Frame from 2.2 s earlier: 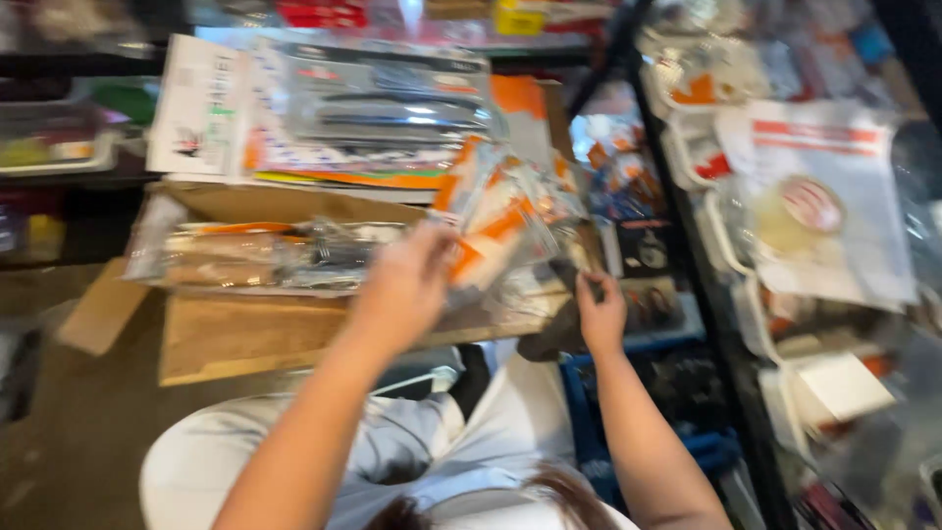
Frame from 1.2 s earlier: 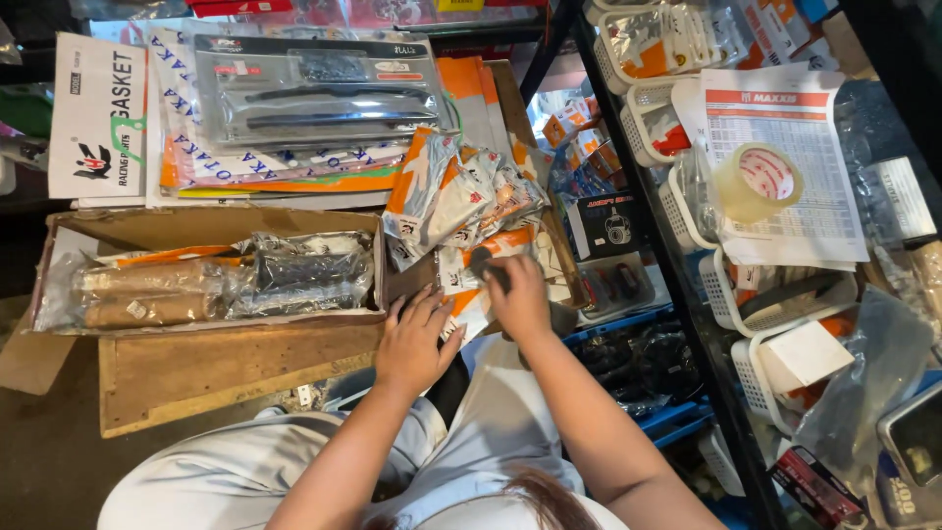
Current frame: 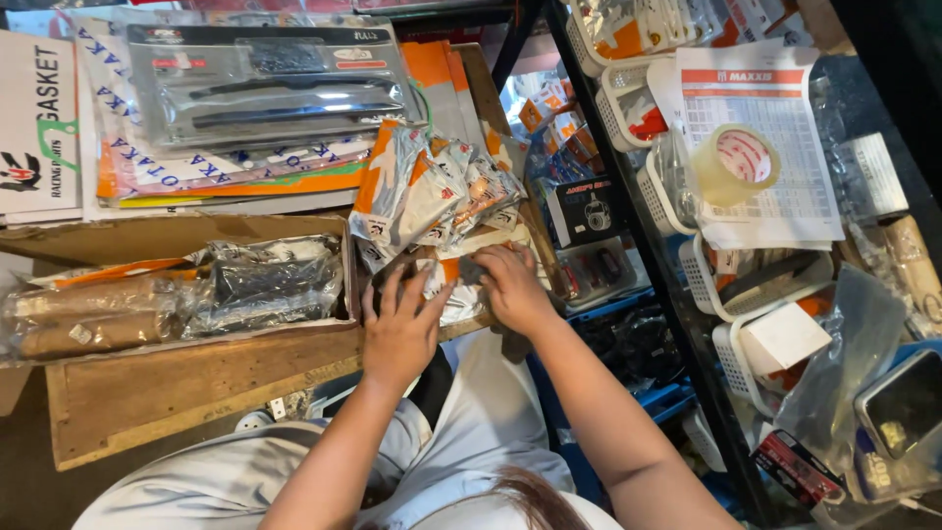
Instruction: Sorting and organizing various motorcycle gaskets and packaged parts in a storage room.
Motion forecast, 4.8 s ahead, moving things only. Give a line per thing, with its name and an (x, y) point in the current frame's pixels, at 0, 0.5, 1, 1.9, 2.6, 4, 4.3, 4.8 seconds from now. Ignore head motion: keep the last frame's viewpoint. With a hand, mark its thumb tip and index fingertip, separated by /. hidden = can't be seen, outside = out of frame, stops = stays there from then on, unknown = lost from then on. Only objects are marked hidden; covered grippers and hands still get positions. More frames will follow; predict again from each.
dark gray cloth: (503, 306) (490, 300) (483, 313) (482, 324) (464, 337) (440, 352) (446, 352) (482, 350)
long orange and white packet: (459, 283) (464, 280) (470, 276) (467, 276) (424, 311) (429, 314) (408, 323) (419, 334)
left hand: (440, 309)/(448, 284) (453, 325)/(453, 305) (459, 323)/(460, 303) (461, 321)/(459, 301) (418, 367)/(410, 335) (410, 359)/(415, 346) (399, 360)/(413, 350) (377, 376)/(372, 359)
right hand: (479, 279)/(475, 260) (471, 285)/(470, 277) (473, 287)/(476, 279) (486, 281)/(489, 275) (457, 305)/(453, 294) (439, 330)/(441, 323) (430, 299)/(432, 291) (491, 293)/(492, 286)

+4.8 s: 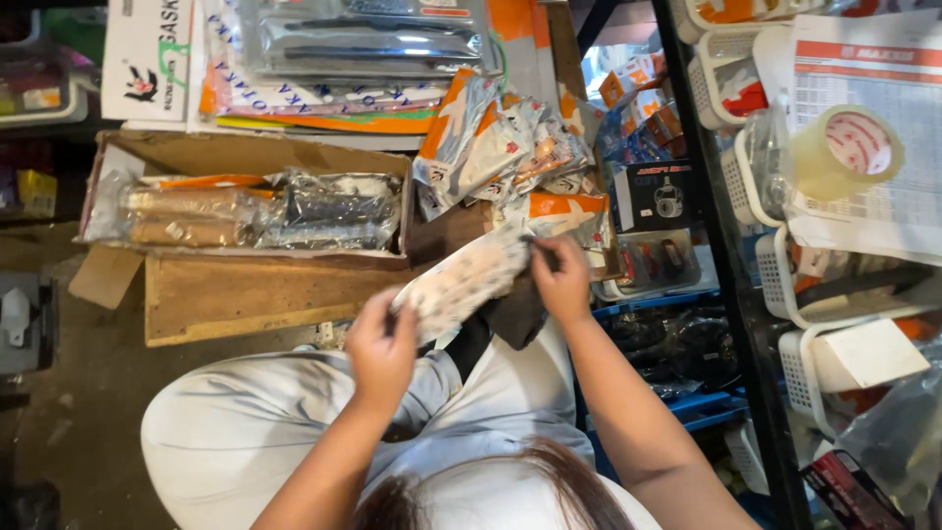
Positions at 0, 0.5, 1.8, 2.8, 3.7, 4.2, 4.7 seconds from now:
dark gray cloth: (521, 306) (548, 289) (543, 289) (566, 283) (543, 288) stops
long orange and white packet: (461, 283) (485, 254) (488, 254) (493, 217) stops
long orange and white packet: (203, 183) (203, 183) (203, 183) (203, 183) (203, 183) (216, 191) (249, 155)
left hand: (415, 307)/(413, 290) (463, 299)/(457, 259) (463, 313)/(454, 262) (476, 287)/(470, 260) (342, 245)/(345, 226) (234, 182)/(233, 172) (213, 170)/(220, 154)
right hand: (537, 251)/(538, 243) (595, 253)/(604, 243) (578, 252)/(579, 246) (593, 242)/(604, 224) (556, 249)/(560, 233) stops

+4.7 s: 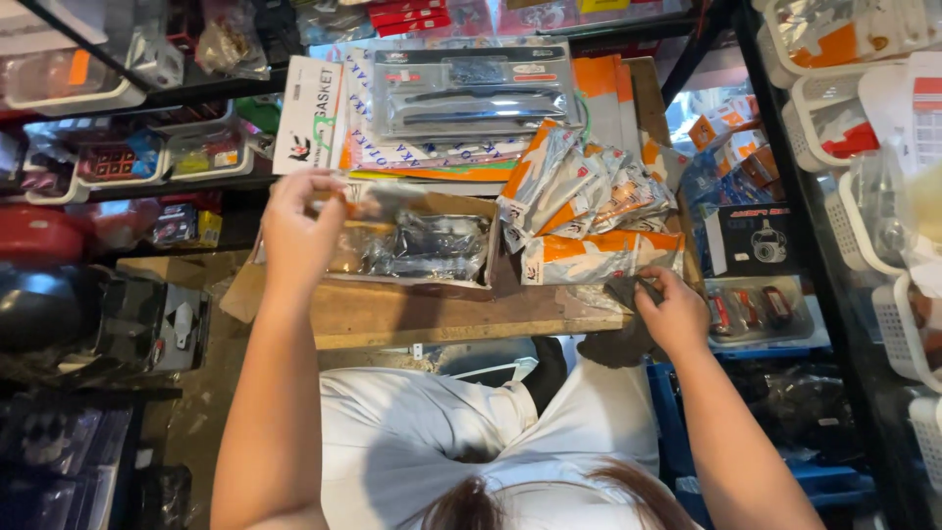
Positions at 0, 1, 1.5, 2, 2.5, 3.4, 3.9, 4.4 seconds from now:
dark gray cloth: (620, 327) (617, 315) (579, 325) (560, 309) (589, 316) (564, 343) (562, 349) (573, 325)
long orange and white packet: (368, 197) (583, 292) (578, 287) (580, 284) (567, 288) (572, 289) (571, 289) (560, 297)
left hand: (342, 207)/(348, 196) (551, 321)/(561, 303) (540, 332)/(539, 314) (539, 334)/(539, 312) (538, 336)/(541, 312) (537, 353)/(530, 332) (541, 355)/(538, 325) (539, 349)/(546, 315)
right hand: (637, 293)/(643, 279) (623, 298)/(631, 284) (576, 309)/(580, 305) (549, 295)/(551, 285) (588, 279)/(591, 268) (538, 323)/(537, 312) (541, 337)/(545, 326) (574, 292)/(573, 282)

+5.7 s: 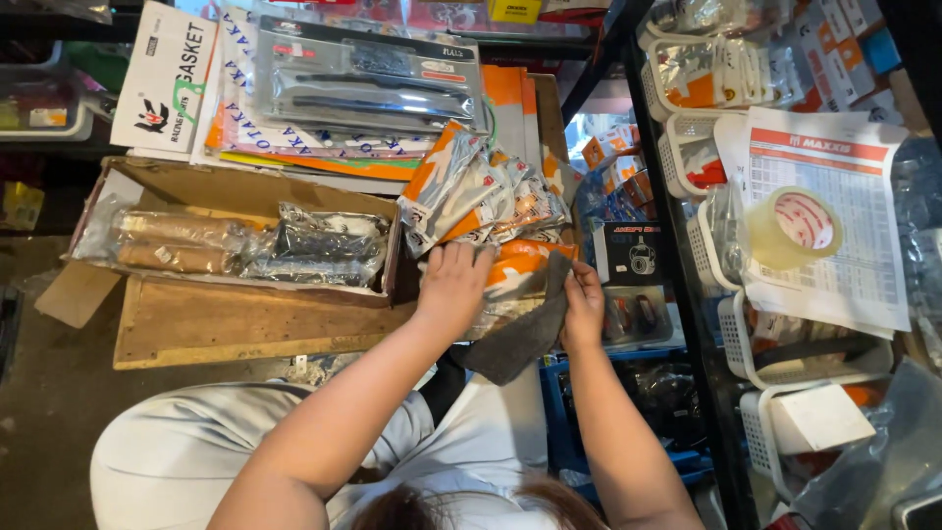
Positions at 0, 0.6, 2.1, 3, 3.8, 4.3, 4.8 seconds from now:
dark gray cloth: (523, 333) (522, 334) (539, 331) (539, 330) (539, 331) (540, 332) (558, 330)
long orange and white packet: (493, 262) (482, 157) (406, 157) stops
long orange and white packet: (508, 268) (492, 150) (418, 130) stops
orange and white parts packet: (545, 259) (545, 259) (462, 107) (447, 115) stops
black grips in clear bag: (324, 247) (324, 247) (324, 247) (335, 243) (338, 243) (311, 231) (506, 296)
left hand: (480, 281)/(488, 249) (466, 200)/(448, 155) (455, 154)/(448, 93) (296, 248)/(296, 222) (333, 255)/(325, 232) (288, 235)/(273, 203) (502, 302)/(490, 271)
right hand: (572, 274)/(574, 265) (572, 274)/(573, 265) (600, 274)/(590, 279) (596, 272)/(589, 280) (593, 271)/(592, 282) (598, 267)/(593, 273) (655, 275)/(642, 271)

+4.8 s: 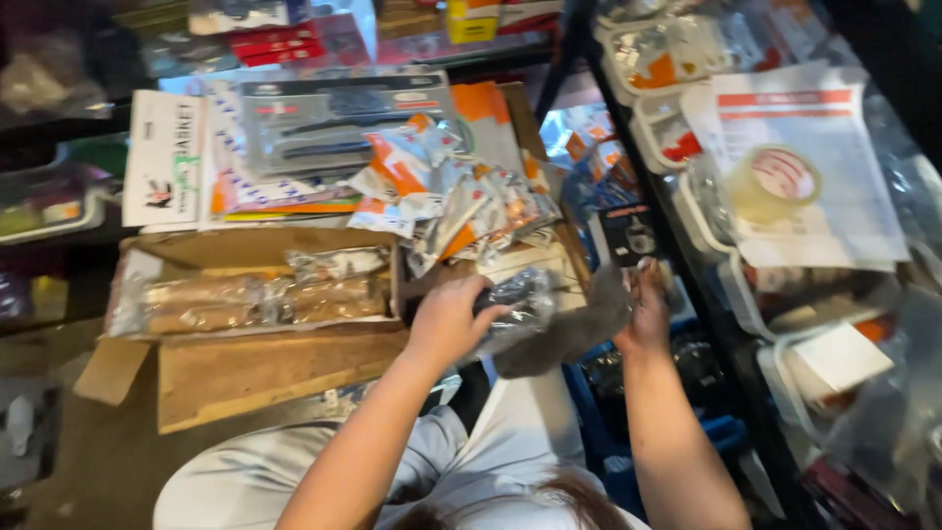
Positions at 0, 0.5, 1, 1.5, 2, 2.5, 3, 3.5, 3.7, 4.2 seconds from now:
dark gray cloth: (567, 331) (513, 358) (458, 272) (477, 295) (460, 293) (606, 271) (475, 293) (547, 281) stops
black grips in clear bag: (512, 306) (491, 298) (458, 307) (477, 301) (469, 301) (499, 314) (469, 314) (478, 299) (484, 311) (448, 252)
left hand: (506, 314)/(490, 286) (447, 404)/(450, 385) (470, 340)/(456, 301) (466, 355)/(457, 305) (467, 360)/(455, 320) (477, 332)/(455, 305) (466, 343)/(455, 296) (472, 332)/(453, 300) (477, 353)/(454, 326) (442, 301)/(389, 261)
right hand: (651, 261)/(637, 261) (526, 378)/(536, 360) (476, 310)/(478, 274) (480, 336)/(482, 310) (469, 325)/(480, 300) (614, 296)/(626, 283) (475, 315)/(473, 287) (550, 302)/(547, 286) (553, 296)/(555, 281) (551, 296)/(558, 282)

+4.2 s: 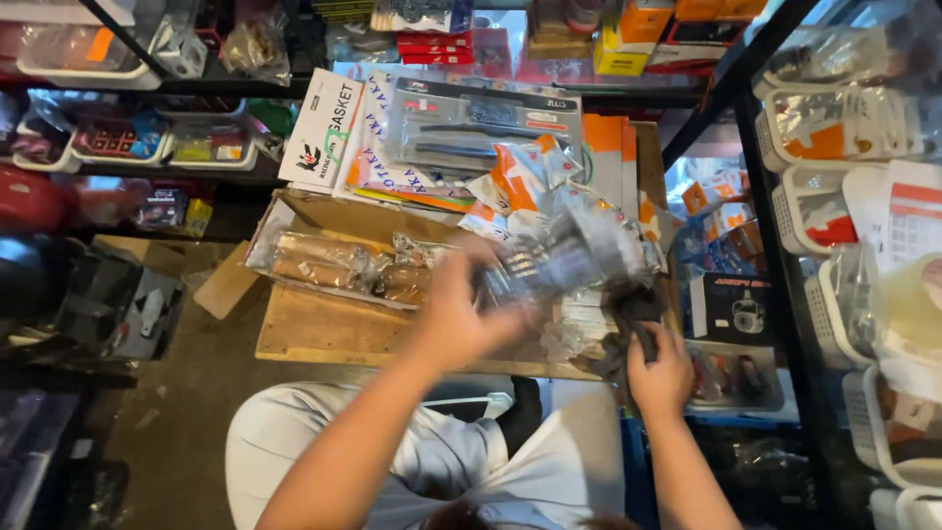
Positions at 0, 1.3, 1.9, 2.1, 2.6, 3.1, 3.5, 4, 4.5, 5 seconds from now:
dark gray cloth: (630, 324) (641, 324) (709, 353) (650, 345) (574, 319) (593, 327) (615, 326) stops
black grips in clear bag: (548, 268) (469, 163) stops
small orange and white packet: (424, 253) (451, 257) (585, 311) (579, 309) (533, 323) (559, 332) (526, 190) (513, 169) stops
brown grips in clear bag: (405, 283) (405, 283) (405, 283) (405, 283) (405, 283) (405, 283) (405, 283) (405, 283) (405, 283) (464, 299)
left hand: (531, 312)/(493, 261) (443, 245)/(448, 248) (572, 342)/(572, 330) (577, 347)/(572, 327) (530, 354)/(525, 314) (531, 358)/(549, 325) (491, 247)/(490, 214) (432, 259)/(429, 249) (428, 290)/(427, 271) (432, 297)/(436, 268)
right hand: (634, 343)/(647, 331) (642, 335)/(654, 324) (741, 362)/(761, 347) (682, 352)/(695, 337) (560, 341)/(557, 313) (610, 336)/(607, 308) (638, 340)/(637, 317) stops

